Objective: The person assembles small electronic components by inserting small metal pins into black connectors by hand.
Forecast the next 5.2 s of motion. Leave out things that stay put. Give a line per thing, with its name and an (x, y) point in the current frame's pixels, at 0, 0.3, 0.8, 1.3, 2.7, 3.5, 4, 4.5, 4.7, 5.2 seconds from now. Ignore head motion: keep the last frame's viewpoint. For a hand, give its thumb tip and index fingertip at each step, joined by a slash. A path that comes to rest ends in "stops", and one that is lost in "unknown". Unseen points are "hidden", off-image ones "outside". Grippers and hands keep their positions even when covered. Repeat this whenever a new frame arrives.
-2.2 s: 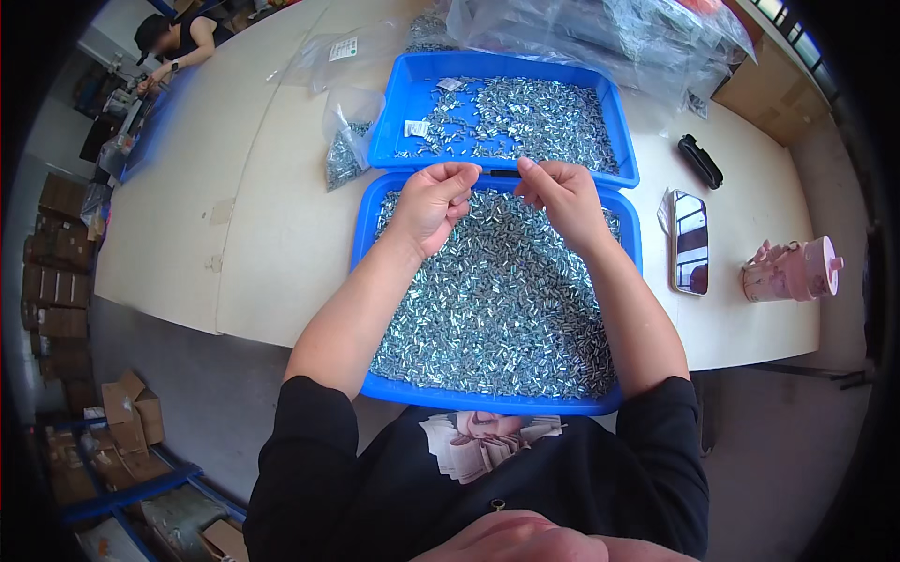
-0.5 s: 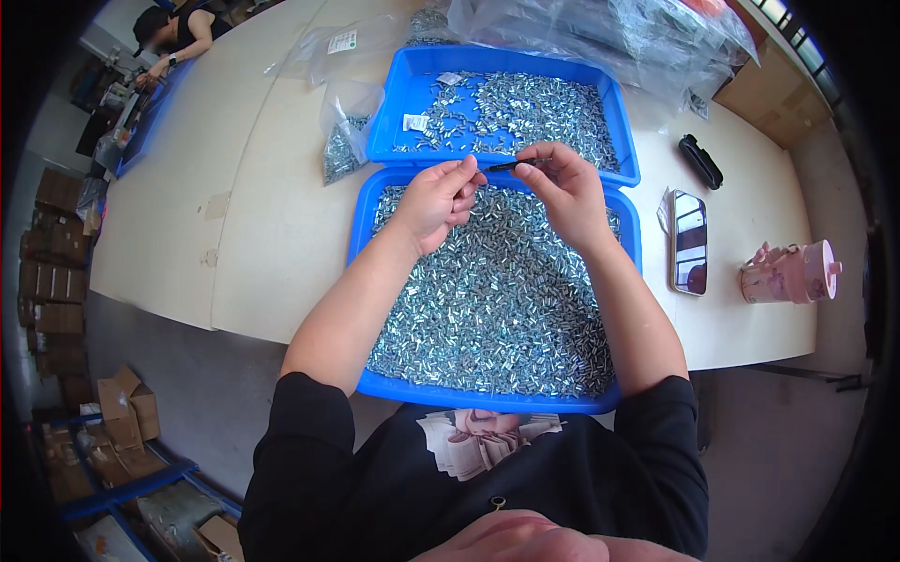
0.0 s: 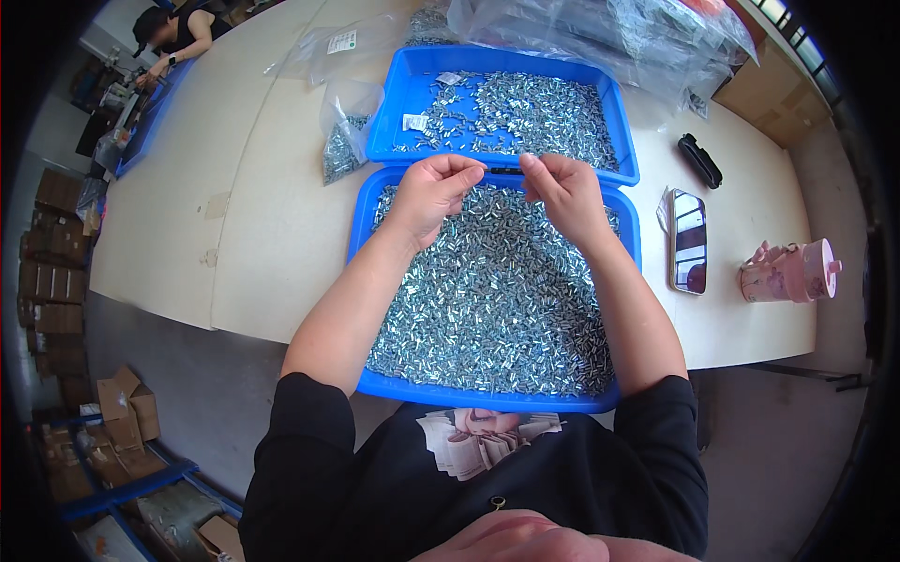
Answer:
thin black pin tool: (508, 170) (501, 172) (508, 193) (504, 188) (518, 186) (517, 189) (519, 179) (512, 193) (507, 194) (506, 189)
left hand: (477, 166)/(481, 171) (479, 167)/(481, 164) (485, 177)/(484, 175) (490, 178)/(486, 179) (491, 187)/(483, 189) (490, 186)/(481, 191) (470, 159)/(474, 181) (419, 143)/(487, 129) (429, 154)/(488, 126) (422, 163)/(481, 120)
right hand: (518, 169)/(524, 186) (509, 179)/(515, 194) (497, 196)/(500, 199) (497, 197)/(504, 200) (507, 195)/(512, 188) (507, 198)/(511, 190) (508, 187)/(515, 179) (491, 202)/(493, 190) stops

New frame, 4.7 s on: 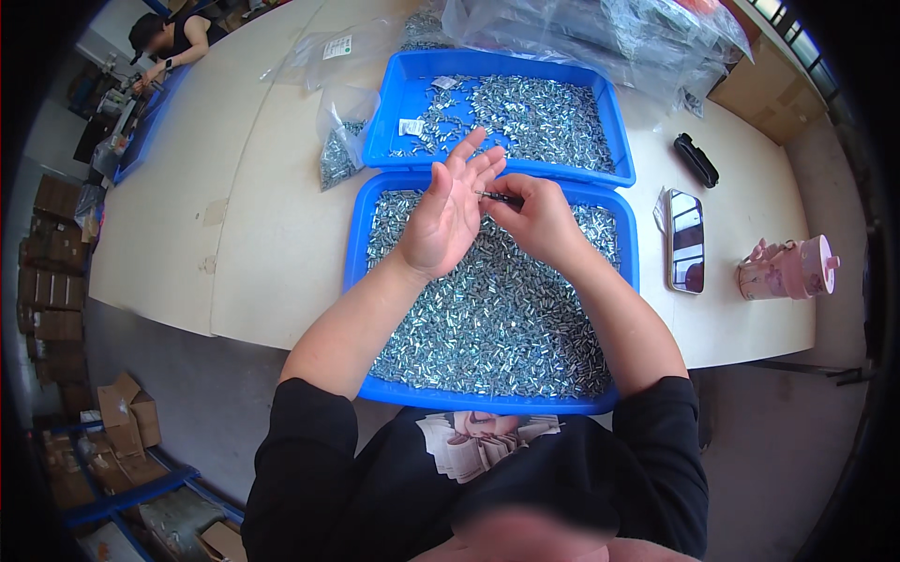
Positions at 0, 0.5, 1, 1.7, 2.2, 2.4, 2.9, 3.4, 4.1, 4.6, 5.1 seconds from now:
thin black pin tool: (503, 198) (503, 193) (520, 171) (498, 188) (493, 194) (488, 194) (499, 186) (496, 185) (503, 185) (494, 188) (511, 190)
left hand: (425, 160)/(484, 131) (418, 169)/(477, 125) (499, 197)/(500, 168) (473, 193)/(466, 190) (473, 198)/(468, 196) (473, 197)/(469, 195) (485, 189)/(470, 185) (484, 186)/(476, 185) (484, 188)/(475, 187) (486, 192)/(479, 187) (485, 195)/(477, 191)
right hand: (485, 208)/(488, 196) (481, 207)/(483, 195) (505, 175)/(499, 180) (506, 195)/(504, 184) (505, 202)/(502, 190) (501, 201)/(502, 189) (503, 187)/(514, 192) (502, 187)/(511, 190) (499, 200)/(506, 190) stops

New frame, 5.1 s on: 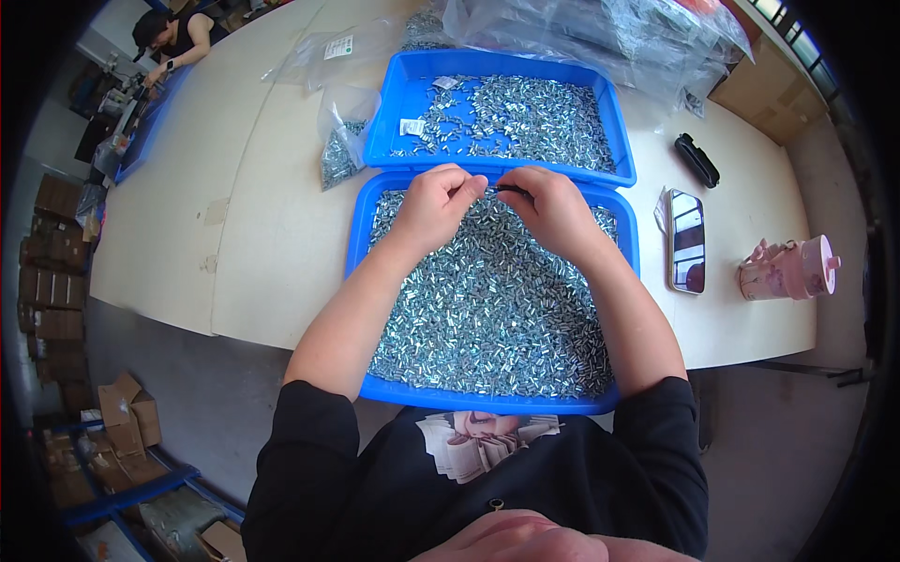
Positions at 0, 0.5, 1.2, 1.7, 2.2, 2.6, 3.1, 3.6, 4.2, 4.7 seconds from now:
thin black pin tool: (512, 190) (506, 189) (497, 188) (516, 182) (509, 168) (510, 171) (504, 173) (587, 118) (591, 119) (578, 115)
left hand: (485, 195)/(478, 190) (486, 189)/(480, 189) (484, 194)/(482, 189) (483, 188)/(479, 186) (484, 185)/(483, 177) (484, 186)/(483, 179) (483, 184)/(478, 179) (525, 196)/(520, 174) (564, 155)/(557, 144) (507, 94)/(514, 102)

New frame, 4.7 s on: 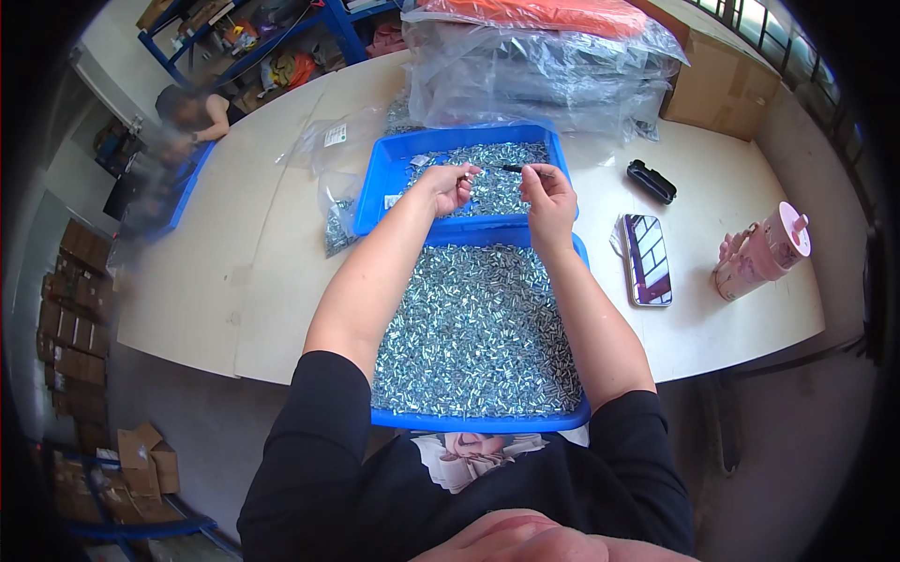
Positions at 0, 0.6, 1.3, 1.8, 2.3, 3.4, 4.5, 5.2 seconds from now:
thin black pin tool: (515, 169) (500, 182) (460, 226) (456, 229) (456, 234) (461, 240) (460, 228) (466, 236)
handful of small metal pins: (468, 176) (431, 173) hidden hidden hidden hidden hidden hidden
left hand: (468, 163)/(475, 169) (429, 157)/(436, 168) (431, 227)/(445, 229) (431, 226)/(445, 226) (436, 230)/(446, 226) (446, 237)/(446, 245) (444, 234)/(448, 230) (443, 232)/(443, 232)
right hand: (525, 168)/(524, 167) (510, 180)/(510, 179) (469, 218)/(470, 214) (458, 233)/(458, 224) (462, 237)/(468, 230) (466, 243)/(469, 238) (465, 219)/(473, 235) (459, 228)/(463, 239)

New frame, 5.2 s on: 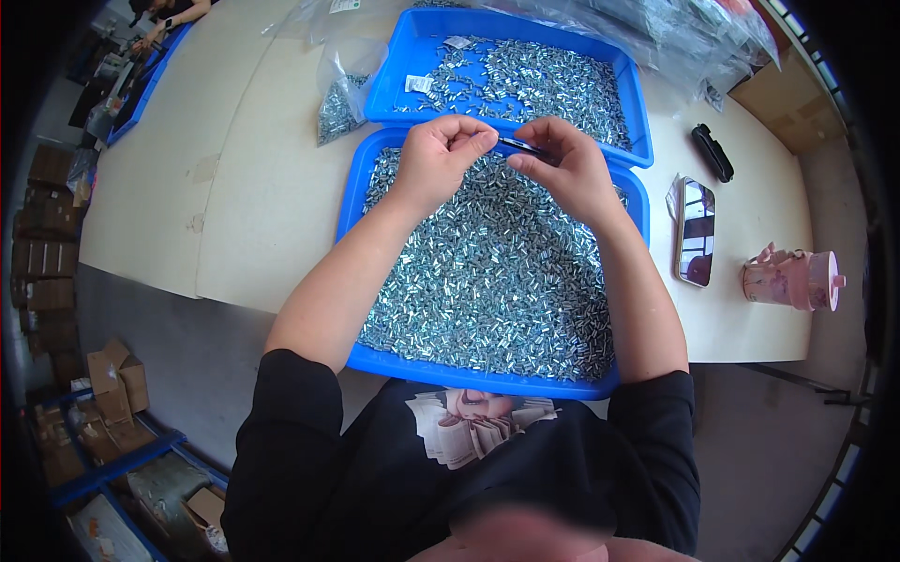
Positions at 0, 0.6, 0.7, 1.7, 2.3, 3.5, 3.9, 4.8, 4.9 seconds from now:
left hand: (494, 136)/(491, 135) (499, 143)/(493, 146) (499, 145)/(493, 148) (500, 144)/(494, 146) (495, 143)/(488, 155) (494, 147)/(483, 150) (492, 132)/(483, 158) (493, 140)/(483, 148) (493, 139)/(484, 146)
right hand: (517, 137)/(515, 149) (512, 152)/(516, 163) (511, 154)/(518, 165) stops

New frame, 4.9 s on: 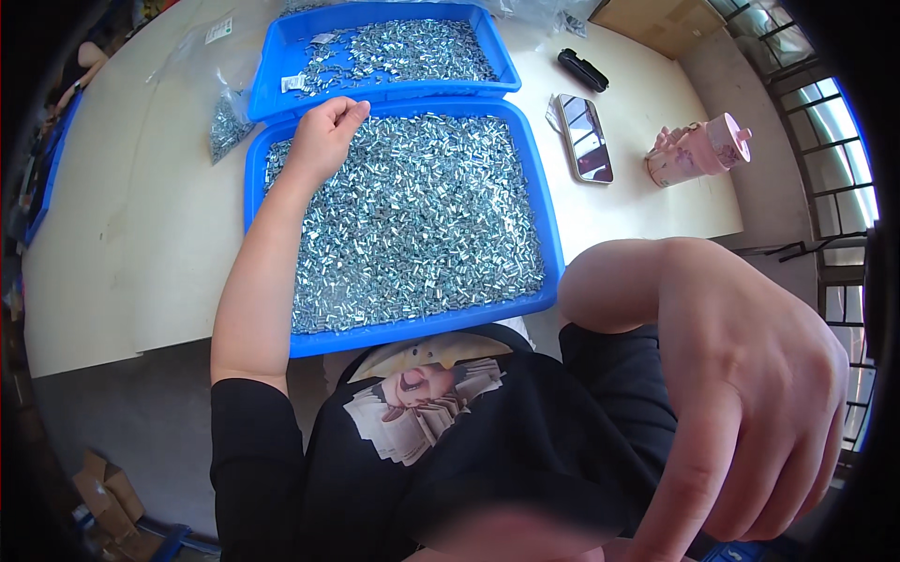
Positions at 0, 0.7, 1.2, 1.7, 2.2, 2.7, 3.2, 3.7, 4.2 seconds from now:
thin black pin tool: hidden hidden hidden hidden hidden (342, 255) (305, 252) (274, 251) (372, 121)
left hand: (368, 107)/(362, 117) (368, 108)/(362, 120) (367, 106)/(362, 115) (337, 100)/(349, 90) (321, 81)/(338, 84) (326, 88)/(341, 90) (331, 88)/(342, 90) (318, 90)/(329, 88) (305, 81)/(320, 82)
right hand: (794, 440)/(779, 468) (808, 412)/(799, 439) (781, 442)/(766, 478) (814, 387)/(806, 417) (799, 382)/(792, 424) (397, 262)/(365, 226) (371, 274)/(348, 247) (353, 241)/(327, 215) (376, 124)/(371, 127)

